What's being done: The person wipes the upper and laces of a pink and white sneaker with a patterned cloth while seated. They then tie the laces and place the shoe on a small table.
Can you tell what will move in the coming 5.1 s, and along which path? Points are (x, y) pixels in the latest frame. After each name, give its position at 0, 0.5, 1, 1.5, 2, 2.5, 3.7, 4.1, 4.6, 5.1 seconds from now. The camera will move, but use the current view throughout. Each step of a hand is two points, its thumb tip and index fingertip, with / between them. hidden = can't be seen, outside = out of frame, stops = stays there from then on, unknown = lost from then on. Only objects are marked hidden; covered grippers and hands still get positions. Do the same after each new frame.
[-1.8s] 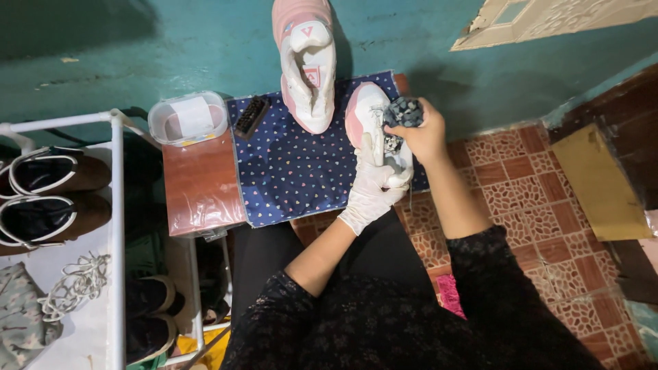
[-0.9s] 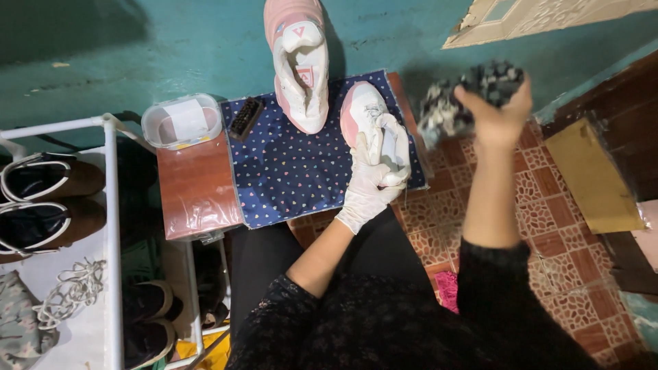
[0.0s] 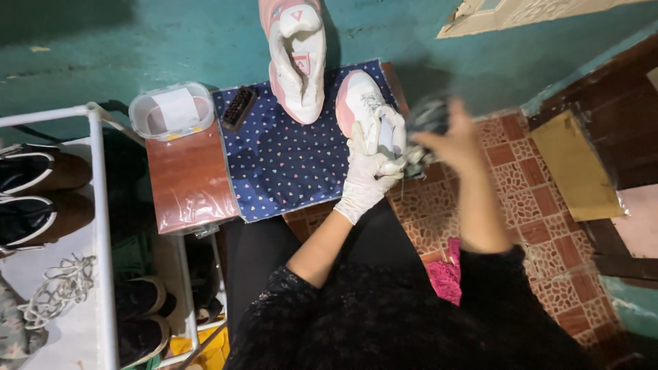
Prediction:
dark patterned cloth: (426, 132) (440, 118) (402, 168) (399, 157) (407, 163) (408, 161) (391, 148) (385, 139) (405, 154) (406, 165)
left hand: (403, 164)/(397, 162) (416, 173)/(371, 130) (416, 161)/(379, 132) (402, 150)/(379, 138) (387, 141)/(383, 142) (370, 132)/(384, 143) (356, 124)/(389, 139) (359, 127)/(389, 140) stops
right hand: (408, 142)/(438, 106) (422, 121)/(466, 84) (388, 150)/(391, 124) (396, 157)/(393, 128) (404, 156)/(391, 136) (402, 154)/(391, 144) (398, 142)/(394, 120) (384, 141)/(382, 127) (393, 149)/(387, 135) (391, 159)/(383, 145)

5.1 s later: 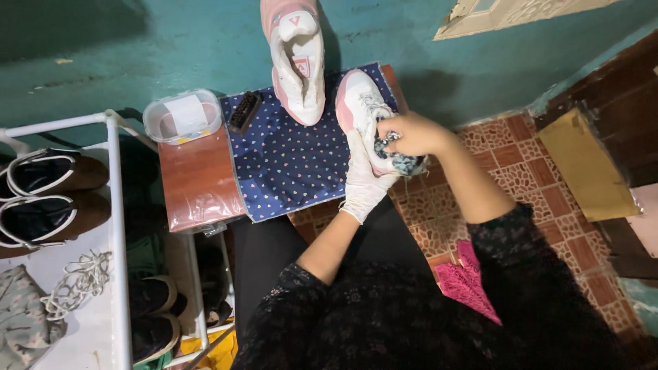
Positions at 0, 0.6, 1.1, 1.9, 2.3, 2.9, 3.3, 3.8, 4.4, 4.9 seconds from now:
pink and white sneaker: (368, 121) (372, 122) (371, 121) (373, 139) (372, 139) (372, 138) (376, 136) (377, 136) (352, 134) (380, 135)
dark patterned cloth: (401, 156) (427, 78) (418, 108) (430, 117) (424, 106) (401, 110) (411, 161) (400, 136) (398, 129) (437, 206)
left hand: (354, 124)/(380, 132) (353, 129)/(374, 128) (387, 148)/(375, 130) (362, 156)/(353, 131) (355, 141)/(358, 136) (376, 190)/(351, 133) (362, 118)/(376, 128) (365, 125)/(375, 138) (352, 165)/(322, 134) (393, 179)/(373, 135)
right hand: (386, 151)/(379, 138) (423, 75)/(426, 61) (423, 107)/(431, 89) (419, 113)/(442, 96) (420, 95)/(442, 83) (403, 111)/(415, 93) (405, 151)/(417, 129) (401, 133)/(414, 117) (405, 127)/(418, 109) (432, 199)/(427, 181)

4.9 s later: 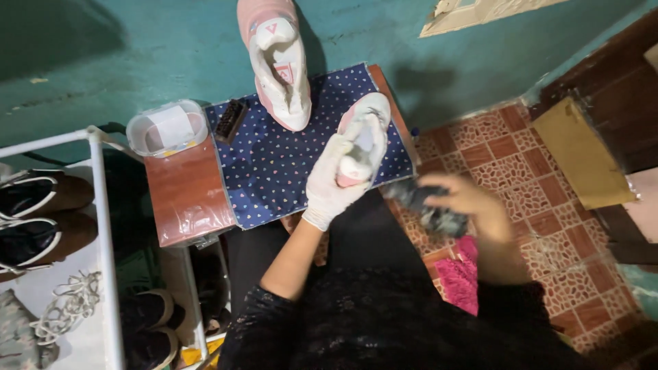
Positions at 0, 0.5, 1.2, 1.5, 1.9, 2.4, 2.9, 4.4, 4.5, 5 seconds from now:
pink and white sneaker: (363, 139) (374, 143) (383, 139) (384, 136) (385, 141) (376, 126) (358, 141) (353, 125) (359, 130) (370, 129)
dark patterned cloth: (427, 206) (390, 106) (393, 88) (407, 156) (390, 87) (358, 149) (391, 125) (421, 189) (431, 155) (337, 163)
left hand: (378, 182)/(355, 139) (411, 192)/(402, 183) (403, 187)/(403, 181) (405, 190)/(407, 187) (408, 193)/(406, 185) (397, 184)/(394, 182) (384, 184)/(378, 172) (360, 169)/(335, 150) (371, 176)/(343, 145) (356, 170)/(333, 136)
right hand: (421, 199)/(416, 180) (399, 126)/(388, 111) (404, 105)/(389, 90) (413, 146)/(386, 144) (395, 108)/(385, 90) (379, 158)/(359, 159) (382, 128)/(379, 103) (417, 190)/(411, 179) (427, 159)/(433, 141) (344, 210)/(349, 164)

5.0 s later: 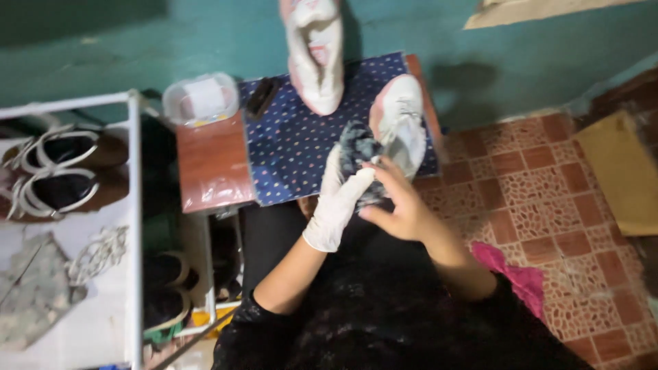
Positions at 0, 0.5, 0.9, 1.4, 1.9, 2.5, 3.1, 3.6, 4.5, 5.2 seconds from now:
pink and white sneaker: (399, 124) (384, 135) (394, 133) (388, 130) (393, 128) (387, 126) (390, 133) (382, 125) stops
dark patterned cloth: (361, 157) (275, 165) (370, 122) (359, 196) (358, 116) (347, 191) (356, 124) (359, 171) (327, 196) (321, 192)
left hand: (380, 166)/(359, 129) (281, 160)/(263, 147) (364, 135)/(366, 109) (359, 190)/(363, 173) (347, 130)/(355, 103) (368, 194)/(379, 189) (380, 116)/(385, 107) (361, 172)/(377, 165) (324, 196)/(333, 186) (318, 183)/(309, 162)
right hand: (364, 206)/(373, 160) (378, 187)/(395, 167) (388, 186)/(404, 175) (384, 181)/(400, 168) (399, 180)/(412, 160) (389, 184)/(406, 170) (383, 182)/(399, 173) (383, 179)/(402, 175) (395, 126)/(383, 114) (420, 103)/(421, 94)

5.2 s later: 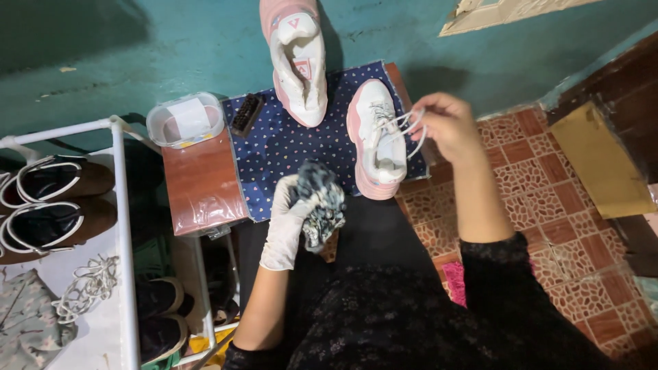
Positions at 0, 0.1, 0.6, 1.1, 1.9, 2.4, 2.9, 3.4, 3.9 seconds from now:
dark patterned cloth: (319, 203) (322, 200) (406, 70) (424, 136) (396, 134) (403, 135) (406, 151) (408, 176) (404, 231)
left hand: (316, 194)/(306, 174) (317, 186)/(297, 161) (385, 97)/(401, 66) (406, 121)/(422, 109) (411, 130)/(413, 116) (397, 109)/(395, 111) (378, 112)/(380, 102) (414, 155)/(410, 145) (413, 237)/(411, 223)
right hand: (413, 114)/(414, 105) (425, 105)/(427, 97) (432, 138)/(433, 129) (433, 113)/(437, 106) (404, 152)/(404, 153) (398, 144)/(399, 115) (397, 126)/(391, 105) (376, 145)/(376, 113) (374, 133)/(380, 110)

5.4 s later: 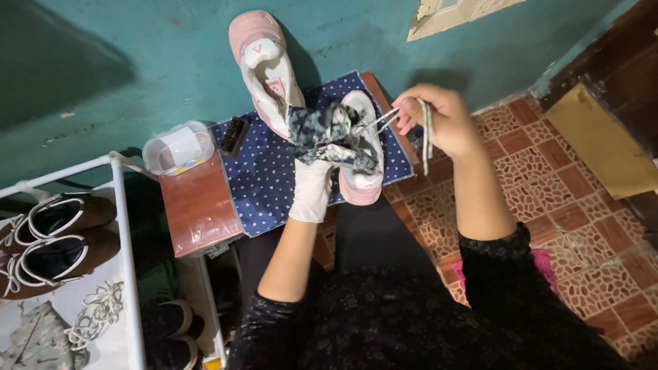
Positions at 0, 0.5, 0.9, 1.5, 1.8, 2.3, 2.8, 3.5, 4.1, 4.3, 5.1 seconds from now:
dark patterned cloth: (327, 134) (371, 134) (375, 162) (373, 138) (370, 139) (371, 137) (404, 160) (432, 225) (405, 270) (346, 323) (335, 125)
left hand: (360, 147)/(330, 109) (381, 134)/(380, 110) (384, 122)/(386, 130) (369, 135)/(368, 122) (366, 136)/(364, 124) (362, 125)/(363, 118) (371, 122)/(374, 111) (428, 217)/(425, 210) (410, 283)/(419, 253) (323, 248)/(303, 248) (359, 134)/(318, 102)
right hand: (401, 100)/(396, 102) (367, 127)/(367, 134) (366, 127)/(366, 138) (432, 112)/(431, 93) (369, 158)/(370, 119) (367, 146)/(379, 124) (387, 194)/(394, 170) (355, 165)/(348, 144) (355, 130)/(351, 147) (356, 127)/(350, 143) (397, 97)/(399, 103)

